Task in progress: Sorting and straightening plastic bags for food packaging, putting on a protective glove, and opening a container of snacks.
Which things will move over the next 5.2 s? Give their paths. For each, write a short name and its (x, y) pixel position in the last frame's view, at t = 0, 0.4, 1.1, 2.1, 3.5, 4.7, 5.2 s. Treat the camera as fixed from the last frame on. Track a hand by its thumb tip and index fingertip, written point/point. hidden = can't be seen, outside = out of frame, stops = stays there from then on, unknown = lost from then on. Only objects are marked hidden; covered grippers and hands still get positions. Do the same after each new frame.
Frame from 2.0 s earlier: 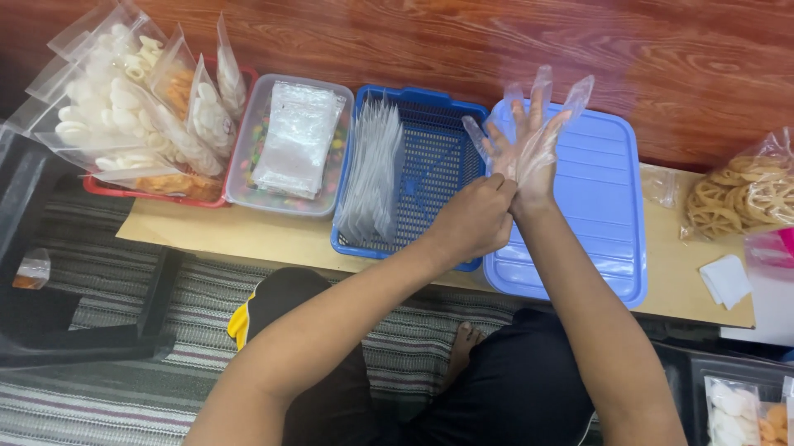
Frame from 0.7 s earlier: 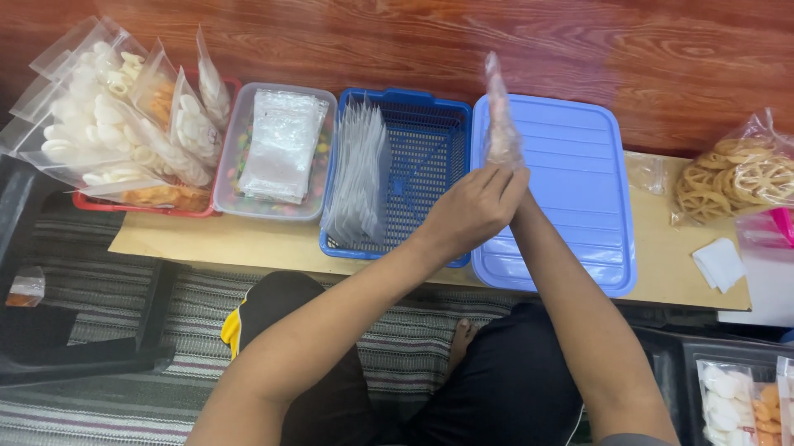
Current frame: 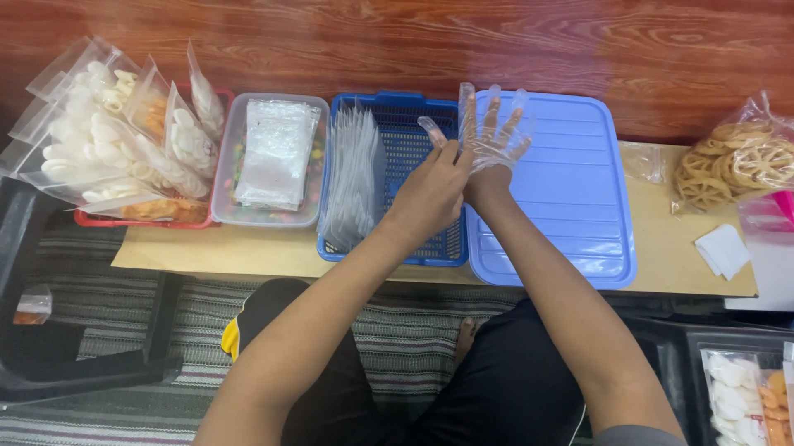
left hand: (455, 183)/(464, 167) (460, 173)/(469, 173) (498, 197)/(504, 205) (477, 218)/(468, 222) (518, 220)/(505, 225) (482, 223)/(465, 204) (479, 229)/(462, 196)
right hand: (451, 159)/(467, 91) (413, 150)/(452, 99) (419, 142)/(446, 98) (456, 112)/(475, 91) (558, 93)/(535, 64) (545, 143)/(537, 120) (619, 149)/(612, 138)

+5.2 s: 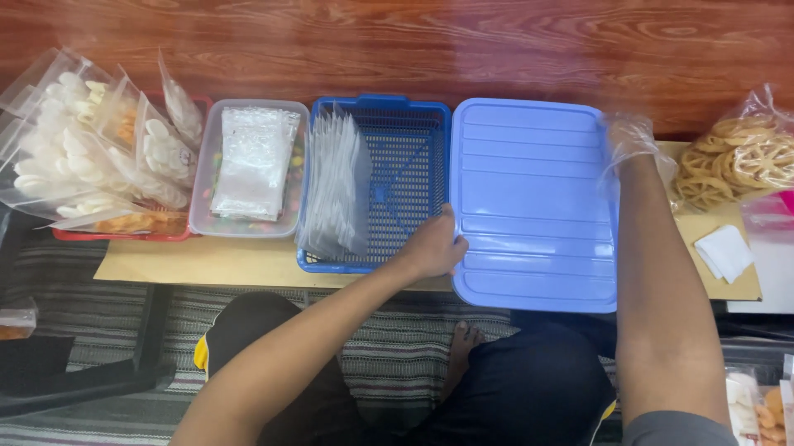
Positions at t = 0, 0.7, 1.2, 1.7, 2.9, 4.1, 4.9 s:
blue plastic lid: (541, 203) (542, 197) (543, 202) (545, 205) (538, 202) (598, 183) (581, 35)
left hand: (463, 239)/(447, 202) (463, 231)/(446, 192) (460, 229)/(465, 210) (463, 226)/(461, 210) (459, 234)/(451, 211) (566, 211)/(554, 196) (382, 108)/(411, 135)
right hand: (618, 147)/(611, 135) (606, 106)/(606, 107) (622, 185)/(613, 183) (619, 239)/(619, 191) (482, 105)/(505, 106) (684, 69)/(666, 104) (681, 36)/(683, 64)

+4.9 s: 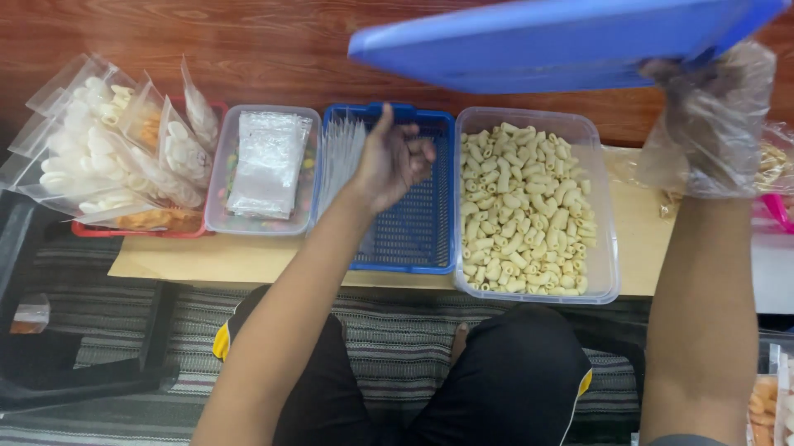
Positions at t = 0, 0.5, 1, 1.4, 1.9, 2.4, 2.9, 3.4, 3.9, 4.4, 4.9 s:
blue plastic lid: (571, 46) (595, 78) (580, 93) (575, 83) (575, 82) (568, 81) (577, 86) stops
single clear zip bag: hidden hidden hidden hidden hidden hidden hidden hidden hidden (397, 130) (407, 117)
left hand: (392, 108)/(418, 133) (466, 230)/(458, 193) (467, 238)/(457, 191) (470, 238)/(462, 208) (468, 236)/(460, 204) (470, 233)/(458, 200) (387, 168)/(385, 154) (347, 188)/(333, 159) (339, 178)/(342, 154) (374, 113)/(346, 93) (364, 100)/(349, 92)
right hand: (658, 46)/(660, 71) (665, 60)/(681, 63) (609, 75)/(616, 65) (605, 65)/(608, 57) (584, 77)/(622, 32) (589, 56)/(604, 27) (407, 146)/(406, 149) (347, 189)/(356, 185) (380, 199)/(375, 195) (432, 133)/(427, 132) (453, 148)/(465, 135)

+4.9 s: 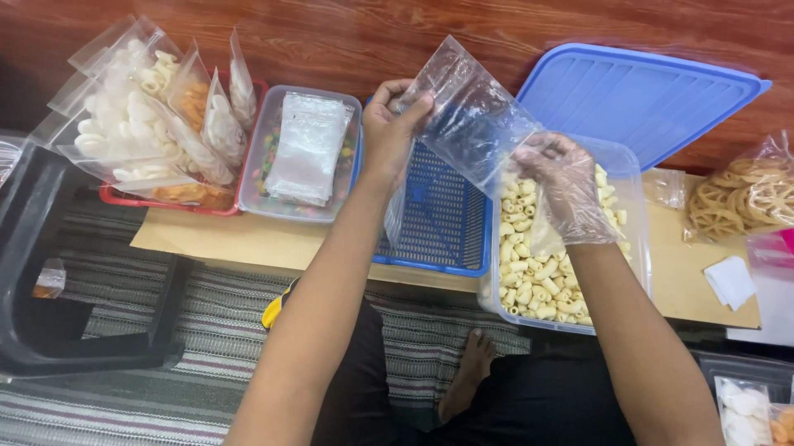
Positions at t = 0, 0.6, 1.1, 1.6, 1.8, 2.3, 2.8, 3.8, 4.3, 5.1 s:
single clear zip bag: (471, 118) (500, 172) (488, 172) (488, 176) (484, 174) (481, 172) (488, 176) (454, 152) (447, 168) (473, 189)
left hand: (432, 96)/(417, 86) (506, 229)/(523, 127) (508, 224)/(507, 131) (509, 229)/(502, 131) (513, 225)/(496, 134) (512, 218)/(500, 132) (498, 225)/(515, 143) (493, 216)/(523, 158) (478, 205)/(504, 160) (479, 208)/(505, 164)
right hand: (514, 154)/(526, 142) (519, 163)/(527, 147) (510, 157)/(511, 155) (503, 157)/(501, 153) (500, 157)/(499, 154) (491, 185)/(494, 163) (502, 184)/(498, 171) (501, 199)/(495, 199) (485, 196)/(466, 187) (505, 206)/(488, 186)

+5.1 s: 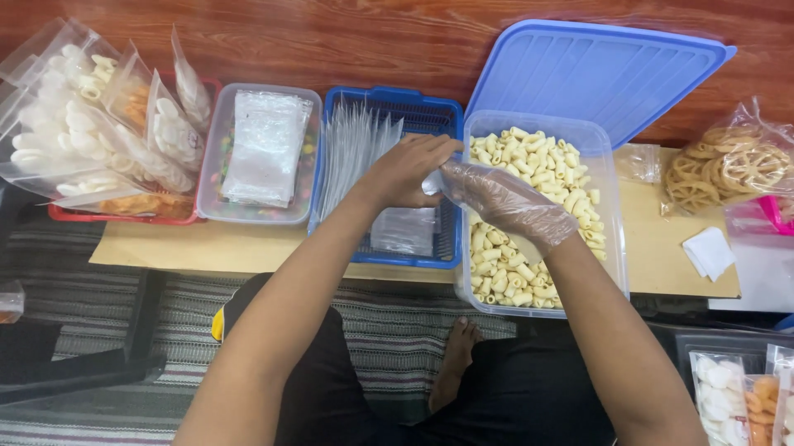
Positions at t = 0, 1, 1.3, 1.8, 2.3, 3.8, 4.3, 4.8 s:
single clear zip bag: (433, 181) (430, 169) (446, 180) (436, 156) (443, 149) (490, 157) stops
stack of clear zip bags: (362, 167) (362, 167) (362, 167) (362, 167) (362, 167) (385, 190) (383, 184) (382, 182)
left hand: (442, 200)/(463, 152) (429, 194)/(445, 142) (453, 196)/(482, 129) (419, 170)/(460, 134) (428, 157)/(430, 153) (373, 183)/(352, 151) (387, 187)/(357, 164) (401, 187)/(340, 144)
right hand: (466, 195)/(449, 176) (469, 188)/(440, 150) (458, 186)/(439, 161) (459, 162)/(483, 95) (471, 140)/(471, 133) (395, 171)/(431, 147) (380, 188)/(428, 175) (382, 200)/(412, 198)

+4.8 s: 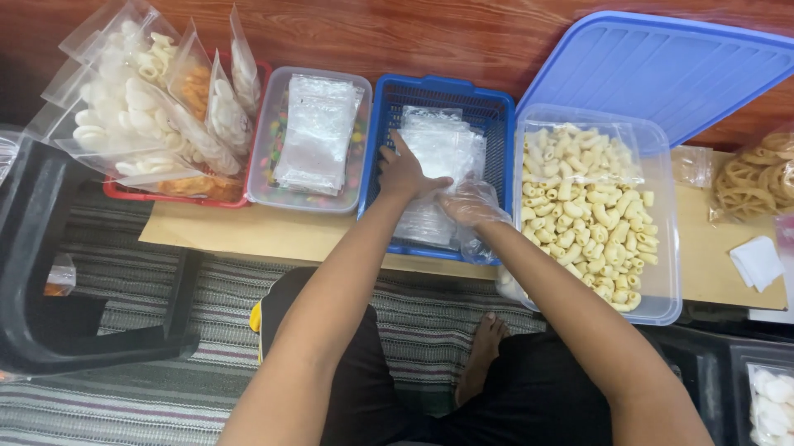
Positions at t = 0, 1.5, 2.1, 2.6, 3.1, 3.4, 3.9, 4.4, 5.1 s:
stack of clear zip bags: (437, 173) (452, 147) (461, 118) (449, 94) (465, 85) (485, 85) (504, 120) (503, 122) (490, 135)
left hand: (452, 179)/(392, 132) (447, 152)/(421, 135) (466, 113)/(443, 103) (448, 78)/(427, 87) (456, 77)/(443, 77) (435, 76)/(431, 62) (416, 87)/(400, 84) (417, 55)/(413, 74) (407, 53)/(402, 54)
right hand: (434, 191)/(459, 190) (445, 148)/(458, 155) (463, 130)/(473, 121) (459, 149)/(505, 131) (478, 124)/(529, 118) (512, 129)/(568, 113) (530, 145)/(560, 108) (530, 145)/(539, 129) (521, 153)/(524, 128)

